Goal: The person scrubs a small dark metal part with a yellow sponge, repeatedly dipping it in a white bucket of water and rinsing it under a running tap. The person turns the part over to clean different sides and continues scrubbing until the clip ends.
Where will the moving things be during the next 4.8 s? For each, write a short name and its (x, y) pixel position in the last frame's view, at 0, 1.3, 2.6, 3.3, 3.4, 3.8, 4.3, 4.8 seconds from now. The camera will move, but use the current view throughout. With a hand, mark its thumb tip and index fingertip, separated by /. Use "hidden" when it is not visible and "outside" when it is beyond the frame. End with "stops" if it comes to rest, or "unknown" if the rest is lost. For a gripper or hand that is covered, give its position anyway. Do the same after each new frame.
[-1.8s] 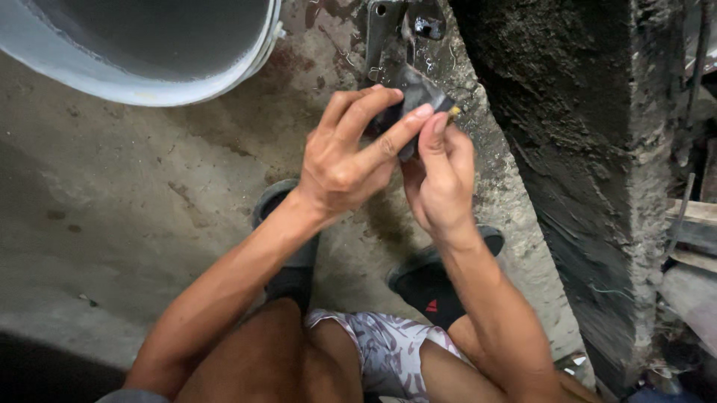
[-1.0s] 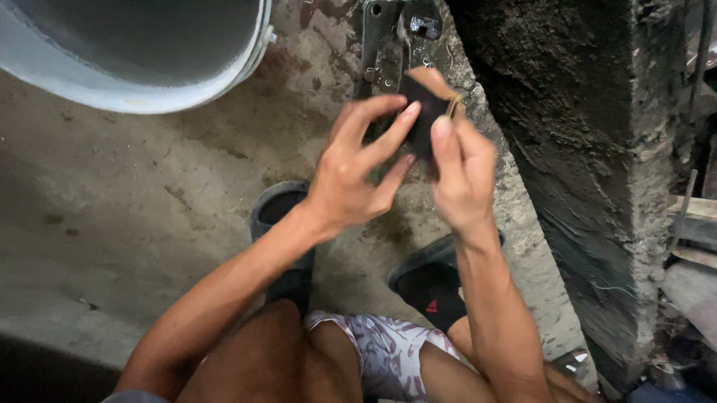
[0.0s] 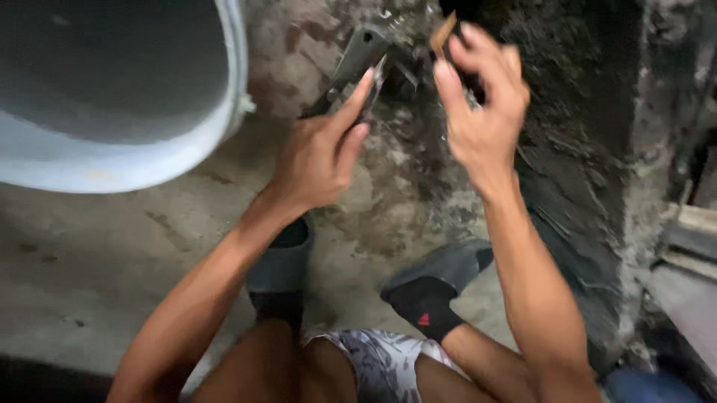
dark metal bracket: (361, 69) (351, 70) outside outside outside hidden hidden hidden
black and yellow sanding sponge: (457, 54) (420, 57) hidden hidden hidden hidden hidden hidden
left hand: (368, 123)/(372, 69) (356, 125)/(316, 48) unknown
right hand: (441, 68)/(455, 48) (398, 76)/(411, 58) unknown

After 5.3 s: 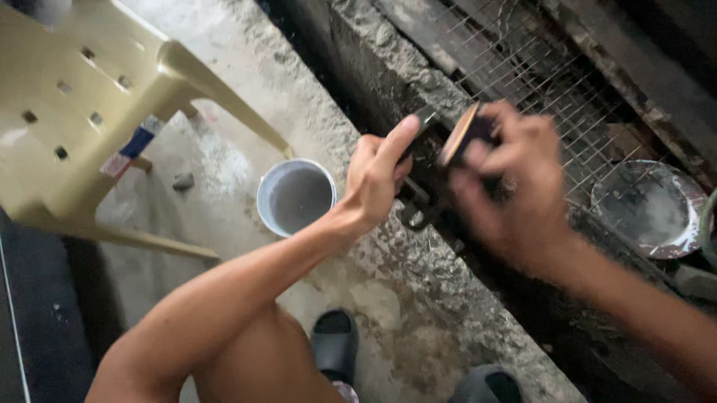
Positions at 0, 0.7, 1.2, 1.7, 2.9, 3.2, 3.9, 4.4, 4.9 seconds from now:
dark metal bracket: (421, 168) (423, 177) (409, 154) (398, 152) (396, 149) (442, 198) (321, 185) (301, 193) (301, 192)
black and yellow sanding sponge: (470, 137) (473, 127) (456, 160) (447, 186) (467, 179) (465, 172) (510, 197) (531, 220) (523, 236)
left hand: (402, 123)/(388, 182) (399, 125)/(390, 179) (382, 106)/(375, 160) (357, 96)/(358, 154) (357, 113)/(360, 167) (426, 177)/(405, 218) (315, 186)/(311, 183) (300, 202)/(307, 198) (291, 195)/(306, 175)
right hand: (458, 173)/(481, 151) (448, 171)/(471, 153) (442, 196)/(453, 180) (433, 219)/(441, 190) (473, 178)/(473, 170) (464, 174)/(465, 168) (507, 200)/(521, 195) (526, 223)/(541, 219) (517, 237)/(534, 233)

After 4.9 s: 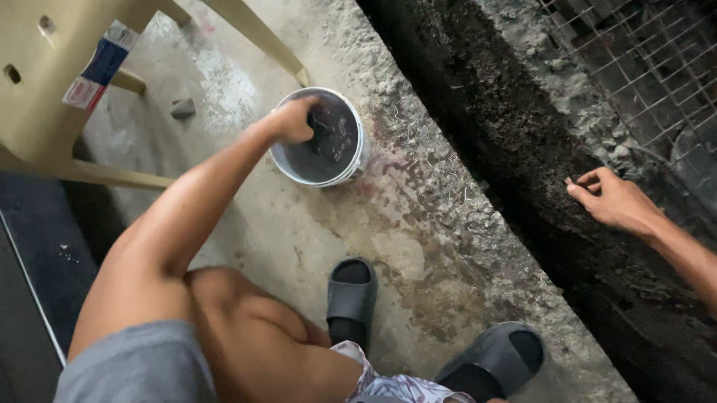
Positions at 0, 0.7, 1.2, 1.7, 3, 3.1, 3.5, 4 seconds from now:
dark metal bracket: (318, 125) (297, 126) (326, 139) (335, 145) (511, 153) (520, 187) (485, 233) (489, 233)
black and yellow sanding sponge: (575, 185) (569, 188) (580, 200) (572, 198) (621, 206) (608, 229) (529, 226) (521, 218)
left hand: (307, 129)/(323, 105) (320, 165)/(324, 147) (338, 156)/(330, 148) (330, 149)/(323, 144) (526, 144)/(471, 156) (528, 188)/(467, 188) (504, 248)/(467, 237) (502, 252)/(486, 207)
right hand: (568, 187)/(587, 181) (563, 192)/(578, 182) (572, 203)/(588, 192) (565, 203)/(582, 187) (606, 217)/(625, 199) (589, 231)/(605, 219) (519, 235)/(532, 224) (507, 229)/(520, 220)

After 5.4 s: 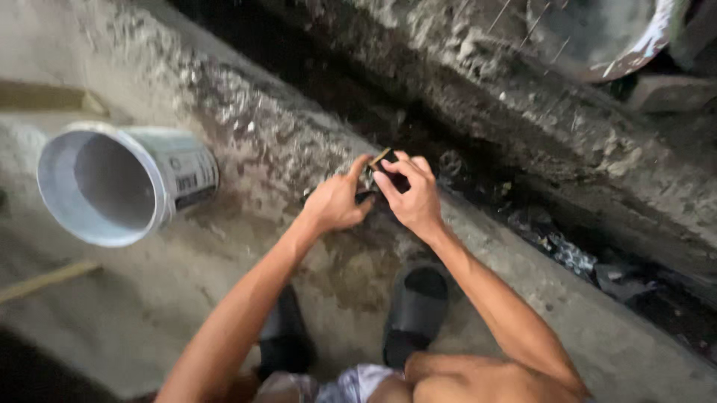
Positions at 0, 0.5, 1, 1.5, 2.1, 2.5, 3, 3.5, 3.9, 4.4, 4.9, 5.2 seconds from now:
dark metal bracket: (365, 188) (371, 185) (367, 188) (364, 179) (363, 170) (347, 192) (351, 186) (356, 177) (350, 179) (343, 185) (353, 177) (347, 181)
black and yellow sanding sponge: (388, 168) (408, 151) (394, 165) (390, 161) (375, 170) (368, 172) (368, 168) (383, 155) (382, 163) (353, 182) (376, 171) (363, 177)
left hand: (371, 201)/(363, 152) (371, 200)/(364, 152) (372, 201)/(365, 152) (342, 201)/(350, 163) (350, 197)/(352, 176) (335, 196)/(344, 187) (339, 203)/(345, 176) (334, 201)/(340, 182) (322, 209)/(325, 185) stops
right hand: (381, 171)/(390, 161) (396, 145)/(400, 144) (384, 171)/(393, 160) (377, 175)/(388, 157) (372, 182)/(375, 169) (364, 177)/(362, 163) (361, 179)/(360, 167) (366, 175)/(369, 161) (366, 182)/(371, 155) (353, 200)/(349, 173) (360, 190)/(362, 164) (354, 194)/(357, 169)

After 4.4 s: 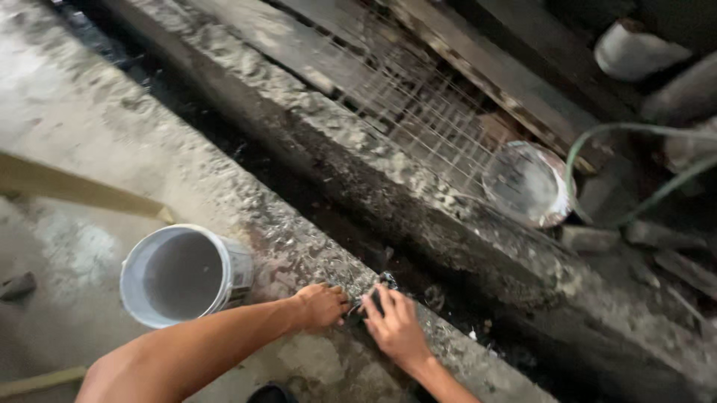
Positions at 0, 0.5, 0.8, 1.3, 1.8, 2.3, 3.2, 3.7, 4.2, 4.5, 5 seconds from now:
dark metal bracket: (355, 309) (364, 302) (359, 305) (363, 303) (359, 307) (363, 303) (366, 299) (376, 301) stops
black and yellow sanding sponge: (375, 300) (395, 291) (385, 295) (397, 288) (383, 295) (396, 284) (400, 290) (407, 290) (402, 274) (397, 272) (395, 271)
left hand: (340, 328)/(345, 309) (339, 328)/(342, 308) (339, 328)/(341, 310) (339, 327)/(342, 309) (340, 327)/(343, 309) (342, 325)/(343, 309) (341, 322)/(343, 305) (359, 323)/(353, 309) stops
right hand: (373, 316)/(373, 291) (380, 308)/(385, 284) (376, 311)/(381, 288) (383, 304)/(389, 283) (375, 310)/(377, 287) (382, 298)/(386, 277) (392, 290)/(399, 272) (398, 291)/(402, 275) (393, 283)/(396, 269) (388, 279)/(389, 268) (383, 275)/(383, 262)

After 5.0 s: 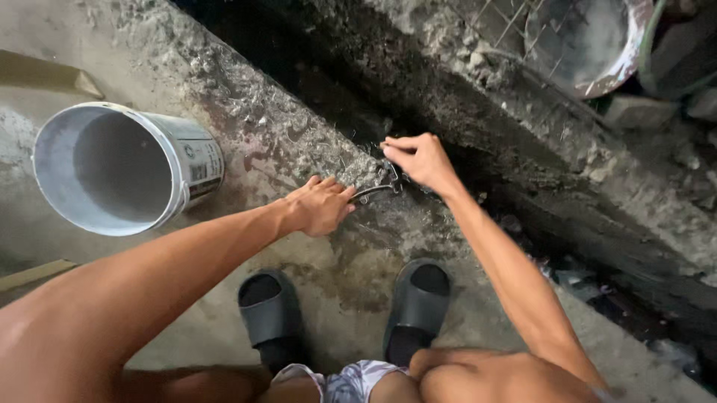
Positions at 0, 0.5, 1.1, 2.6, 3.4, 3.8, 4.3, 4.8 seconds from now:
dark metal bracket: (373, 188) (371, 192) (376, 196) (376, 193) (386, 195) stops
black and yellow sanding sponge: (394, 151) (410, 168) (428, 165) (421, 184) (421, 222) (412, 210) (418, 212) (420, 206)
left hand: (352, 211)/(350, 194) (349, 213)/(346, 199) (348, 214)/(345, 199) (350, 212)/(350, 192) (409, 208)/(401, 185) (409, 210)/(400, 192) (401, 208)/(405, 194) (403, 204)/(404, 188)
right hand: (379, 157)/(380, 140) (405, 158)/(410, 150) (418, 162)/(425, 160) (413, 194)/(422, 186) (444, 204)/(419, 200) (430, 209)/(415, 197) (413, 221)/(421, 196) (416, 217)/(430, 183)

